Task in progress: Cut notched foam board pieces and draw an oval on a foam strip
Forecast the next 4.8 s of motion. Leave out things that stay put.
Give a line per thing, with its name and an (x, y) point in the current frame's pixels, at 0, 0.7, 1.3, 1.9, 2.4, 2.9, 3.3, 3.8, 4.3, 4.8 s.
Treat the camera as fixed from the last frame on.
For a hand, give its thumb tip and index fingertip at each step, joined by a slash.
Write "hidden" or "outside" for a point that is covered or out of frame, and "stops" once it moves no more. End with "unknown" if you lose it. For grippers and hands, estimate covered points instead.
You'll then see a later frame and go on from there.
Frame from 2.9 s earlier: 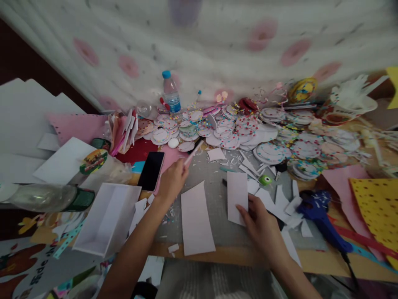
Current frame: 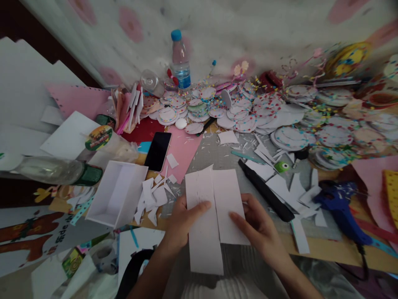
wide white foam board piece with curved end: (208, 169) (208, 169) (208, 169) (208, 169) (208, 169) (208, 169) (208, 169) (203, 204) (206, 200) (203, 204)
short white foam board rectangle: (230, 207) (228, 207) (227, 202) (218, 201) (165, 185) (122, 172) hidden hidden hidden hidden
long white foam board strip: (203, 221) (202, 221) (202, 217) (190, 215) (143, 203) (100, 192) (113, 191) stops
black utility knife: (267, 192) (267, 192) (267, 192) (267, 192) (267, 192) (267, 192) (262, 189) (262, 188) (275, 203) (250, 232)
left hand: (211, 201)/(207, 194) (216, 203)/(208, 196) (214, 200)/(207, 193) (206, 201)/(199, 191) unknown
right hand: (232, 212)/(231, 204) (230, 210)/(227, 204) (226, 219)/(221, 199) (223, 223)/(211, 210) (228, 216)/(223, 220) (229, 230)/(221, 230) (261, 200)/(263, 194) (265, 196)/(267, 185) (268, 213)/(265, 205) (246, 241)/(243, 226)

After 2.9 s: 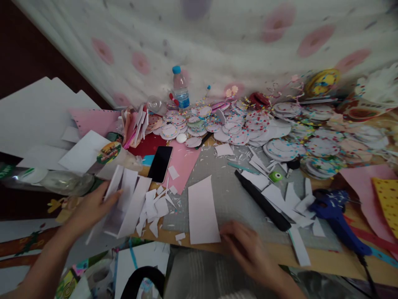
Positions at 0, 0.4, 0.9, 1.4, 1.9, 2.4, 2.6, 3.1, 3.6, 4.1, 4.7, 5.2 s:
wide white foam board piece with curved end: (203, 212) (203, 212) (202, 214) (203, 211) (201, 217) (201, 217) (201, 217) (201, 217) (200, 215) (199, 213) (213, 234) (214, 236)
long white foam board strip: (107, 202) (119, 202) stops
black utility knife: (264, 202) (257, 198) (258, 197) (270, 213) (249, 245) (248, 243) (248, 242) (246, 236) (245, 232) (246, 231) (261, 250) (260, 248)
left hand: (119, 183)/(116, 183) (176, 208)/(165, 191) (201, 201)/(191, 187) (206, 208)/(212, 213) (205, 214)/(214, 217) (207, 214)/(215, 217) (207, 214)/(214, 216) (207, 213)/(214, 216) (205, 211)/(212, 215) (206, 208)/(211, 214) (218, 230)/(227, 233) (218, 230)/(227, 234)
right hand: (227, 239)/(220, 239) (256, 208)/(258, 203) (261, 206)/(262, 194) (263, 221)/(261, 214) (245, 251)/(242, 237) (247, 249)/(241, 235) (247, 248)/(241, 234) (244, 240)/(240, 233) (245, 237)/(241, 231) (243, 232)/(240, 231) (269, 268)/(257, 247) (272, 265)/(261, 251)

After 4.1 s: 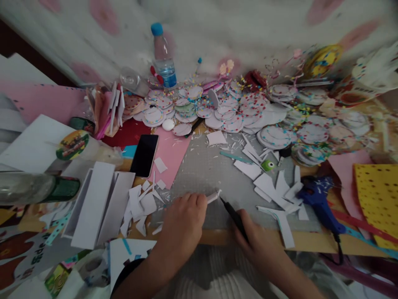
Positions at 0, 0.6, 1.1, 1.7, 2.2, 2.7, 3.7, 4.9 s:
wide white foam board piece with curved end: (190, 209) (205, 229) (206, 230) (222, 231) (190, 216) (212, 198) stops
black utility knife: (237, 221) (250, 237) (247, 232) (247, 229) (268, 218) (274, 202) (244, 174) (245, 189)
black marker with green end: (197, 125) (197, 125) (197, 125) (197, 125) (197, 125) (197, 125) (197, 125) (194, 136)
left hand: (197, 205)/(203, 211) (211, 227)/(220, 229) (211, 226)/(220, 230) (213, 232)/(225, 237) (191, 195)/(190, 188) (204, 187)/(190, 166) (153, 230)/(166, 248) unknown
right hand: (235, 224)/(232, 222) (258, 253)/(246, 234) (260, 249)/(249, 236) (260, 250)/(250, 232) (261, 222)/(257, 218) (263, 205)/(258, 196) (247, 177)/(246, 167) (191, 140)/(191, 134)

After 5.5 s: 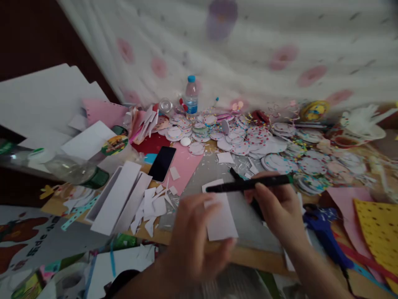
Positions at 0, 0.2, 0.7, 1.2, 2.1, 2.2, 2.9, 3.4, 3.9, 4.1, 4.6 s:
black marker with green end: (250, 184) (249, 210) (253, 227) (253, 225) (256, 235) (255, 231) (251, 202) (249, 189) (237, 186) (240, 186) (238, 189)
black marker cap: hidden hidden hidden hidden hidden hidden (162, 236) (207, 226) stops
left hand: (219, 229)/(210, 200) (217, 222)/(218, 213) (223, 230)/(220, 219) (228, 235)/(218, 231) (233, 245)/(216, 239) (237, 250)/(219, 242) (168, 237)/(164, 252) (218, 236)/(209, 225) (215, 231)/(209, 224) (215, 231)/(208, 224) (214, 231)/(207, 222)
right hand: (254, 182)/(252, 177) (254, 213)/(248, 209) (235, 228)/(232, 222) (226, 222)/(229, 224) (232, 239)/(230, 231) (230, 235)/(232, 234) unknown

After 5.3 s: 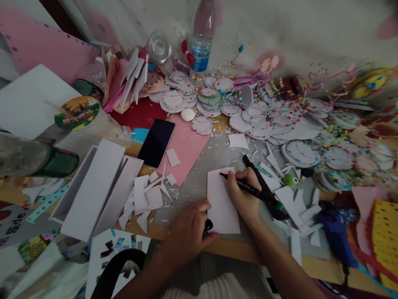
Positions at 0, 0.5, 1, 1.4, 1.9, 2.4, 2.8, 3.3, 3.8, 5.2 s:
black marker with green end: (251, 190) (246, 193) (245, 198) (257, 198) (248, 188) (244, 191) (246, 189) (247, 187) (244, 191) (256, 185)
right hand: (230, 173)/(237, 182) (223, 177)/(232, 186) (220, 186)/(230, 194) (229, 184)/(239, 194) (225, 175)/(234, 184) (220, 179)/(231, 188) (223, 176)/(232, 185) (225, 176)/(234, 184) (221, 186)/(230, 192) (237, 172)/(244, 184)

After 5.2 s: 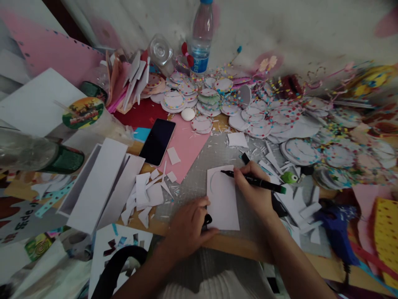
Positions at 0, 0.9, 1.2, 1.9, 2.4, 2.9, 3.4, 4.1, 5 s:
black marker with green end: (254, 181) (265, 190) (268, 193) (252, 186) (244, 188) (245, 199) (260, 202) (255, 181) (268, 198)
right hand: (235, 169)/(243, 180) (244, 177)/(252, 188) (245, 177)/(252, 187) (237, 173)/(241, 185) (228, 175)/(233, 188) (227, 188)/(234, 200) (238, 192)/(251, 201) (237, 171)/(244, 180) (247, 187)/(257, 196)

